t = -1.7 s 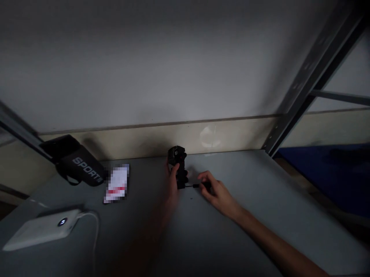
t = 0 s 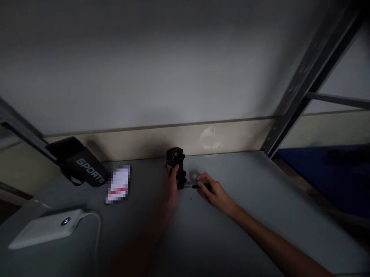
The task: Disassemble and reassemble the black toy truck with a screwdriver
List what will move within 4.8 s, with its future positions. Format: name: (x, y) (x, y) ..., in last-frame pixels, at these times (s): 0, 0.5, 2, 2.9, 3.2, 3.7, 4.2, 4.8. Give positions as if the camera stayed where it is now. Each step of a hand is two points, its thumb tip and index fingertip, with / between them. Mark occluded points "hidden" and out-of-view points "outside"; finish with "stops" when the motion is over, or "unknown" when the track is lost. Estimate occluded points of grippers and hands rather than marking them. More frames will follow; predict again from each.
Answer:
small black screwdriver: (197, 186) (197, 187) (197, 186) (194, 192) stops
right hand: (198, 183)/(197, 182) (200, 182)/(199, 187) (198, 186)/(197, 185) (197, 193)/(196, 191) (198, 195)/(198, 196) (196, 190)/(197, 198) (195, 194)/(194, 201) (194, 195)/(196, 205)

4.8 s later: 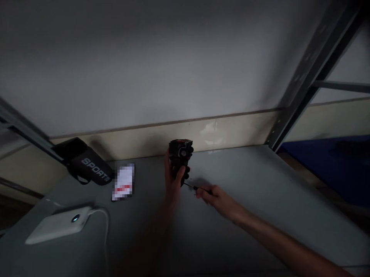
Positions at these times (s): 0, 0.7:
black toy truck: (180, 159) (170, 160)
left hand: (185, 164)/(168, 149) (171, 160)/(160, 152)
right hand: (197, 190)/(200, 200) (200, 184)/(199, 189)

